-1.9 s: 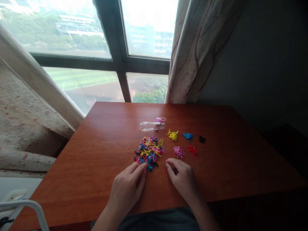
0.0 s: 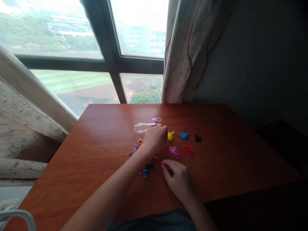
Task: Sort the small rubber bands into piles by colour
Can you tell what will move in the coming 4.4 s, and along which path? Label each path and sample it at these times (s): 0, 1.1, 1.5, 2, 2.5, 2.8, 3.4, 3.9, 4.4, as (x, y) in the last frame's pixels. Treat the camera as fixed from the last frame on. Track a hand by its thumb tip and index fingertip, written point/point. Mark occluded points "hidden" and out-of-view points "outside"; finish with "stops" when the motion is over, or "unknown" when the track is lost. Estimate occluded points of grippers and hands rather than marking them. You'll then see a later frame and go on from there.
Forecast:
black rubber band: hidden hidden (155, 169) (153, 167) (157, 170) (186, 151) (200, 141) hidden hidden
left hand: (166, 132)/(165, 133) (137, 175)/(139, 174) (137, 174)/(139, 173) (138, 174)/(139, 173) (137, 174)/(139, 173) (137, 174)/(139, 174) (137, 174)/(139, 173) (134, 172)/(136, 172) (134, 168)/(135, 163)
right hand: (166, 166)/(161, 166) (165, 167)/(160, 168) (161, 171)/(157, 171) (157, 170)/(153, 172) (162, 172)/(159, 175) (189, 155)/(187, 155) (202, 143)/(202, 142) (167, 169)/(163, 169) (166, 169)/(162, 170)

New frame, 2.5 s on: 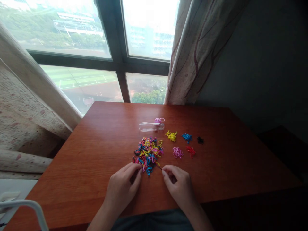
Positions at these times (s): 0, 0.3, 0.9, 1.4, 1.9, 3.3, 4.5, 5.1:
black rubber band: (160, 169) (189, 151) (202, 143) hidden hidden hidden hidden hidden
yellow rubber band: hidden hidden hidden (148, 177) (148, 177) (150, 174) (175, 137) hidden
left hand: (141, 171)/(143, 170) (141, 171)/(143, 171) (141, 171)/(143, 171) (138, 169)/(140, 169) (138, 166)/(138, 161) (147, 173)/(150, 172) (171, 142)/(175, 141) (141, 170)/(144, 170)
right hand: (166, 171)/(162, 173) (192, 155)/(190, 156) (205, 145)/(204, 144) (170, 168)/(166, 168) (169, 168)/(165, 169) (169, 168)/(164, 169) (169, 168)/(164, 169) (165, 167)/(161, 167)

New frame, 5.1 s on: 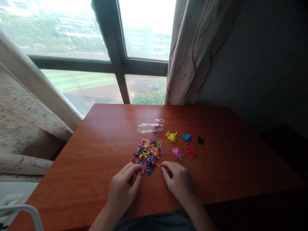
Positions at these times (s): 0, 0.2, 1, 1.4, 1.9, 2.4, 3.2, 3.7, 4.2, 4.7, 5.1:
yellow rubber band: (158, 166) (157, 164) (169, 149) (173, 134) hidden hidden hidden hidden hidden hidden hidden
blue rubber band: (149, 171) (149, 171) (149, 171) (149, 171) (149, 171) (149, 171) (148, 173) (163, 164) (189, 139) hidden hidden
right hand: (165, 168)/(161, 169) (162, 167)/(159, 167) (173, 151)/(171, 152) (176, 134)/(175, 135) (175, 139)/(174, 140) (162, 172)/(158, 174) (154, 174)/(151, 177) (167, 164)/(164, 167) (192, 140)/(191, 142) (190, 146)/(189, 148) (170, 166)/(168, 168)

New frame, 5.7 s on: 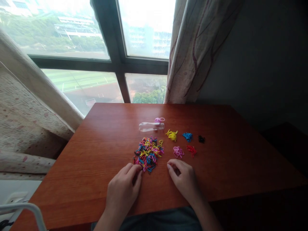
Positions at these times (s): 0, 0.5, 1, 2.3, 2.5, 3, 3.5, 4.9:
pink rubber band: hidden hidden hidden hidden (150, 167) (143, 171) (144, 170) hidden
left hand: (140, 172)/(141, 171) (140, 173)/(143, 172) (138, 164)/(140, 162) (147, 171)/(150, 171) (146, 171)/(149, 170) (142, 175)/(144, 173) (142, 171)/(146, 166) (165, 155)/(167, 157)
right hand: (170, 165)/(168, 167) (169, 165)/(166, 167) (170, 166)/(166, 168) (165, 166)/(162, 168) (165, 166)/(162, 168) (165, 166)/(162, 168) (165, 166)/(162, 168) (168, 171)/(164, 175)

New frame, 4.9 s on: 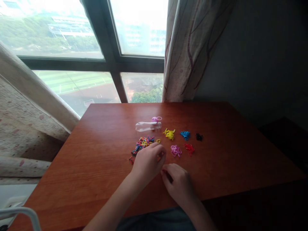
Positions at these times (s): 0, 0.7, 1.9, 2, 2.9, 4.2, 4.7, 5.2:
black rubber band: hidden hidden (147, 173) (148, 174) (200, 140) hidden hidden hidden
left hand: (162, 155)/(165, 157) (149, 160)/(151, 160) (135, 175)/(138, 175) (135, 176)/(137, 175) (134, 176)/(137, 175) (135, 176)/(138, 175) (139, 178)/(140, 180) (135, 179)/(140, 176)
right hand: (165, 171)/(162, 175) (164, 171)/(161, 174) (153, 176)/(150, 179) (153, 176)/(151, 180) (203, 139)/(203, 139) (163, 174)/(158, 176) (154, 178)/(150, 179) (151, 179)/(147, 177)

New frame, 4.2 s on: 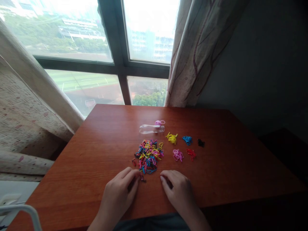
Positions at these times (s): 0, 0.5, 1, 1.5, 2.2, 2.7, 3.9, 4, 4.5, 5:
pink rubber band: (142, 178) (144, 178) (142, 179) (143, 180) (179, 153) hidden hidden hidden hidden hidden
black rubber band: (144, 181) (144, 181) (146, 180) (151, 178) (159, 173) (165, 170) (203, 142) hidden hidden hidden
left hand: (138, 177)/(140, 177) (142, 180)/(142, 181) (138, 181)/(142, 178) (139, 181)/(140, 183) (177, 153)/(177, 154) (160, 167)/(162, 169) (146, 177)/(149, 178) (146, 177)/(149, 177) (143, 175)/(146, 174) (144, 176)/(148, 173)
right hand: (165, 177)/(160, 179) (156, 180)/(152, 181) (154, 181)/(149, 180) (157, 181)/(154, 184) (159, 182)/(156, 185) (168, 175)/(164, 176) (206, 141)/(204, 143) (203, 143)/(201, 145) (170, 170)/(167, 172) (170, 172)/(166, 173)

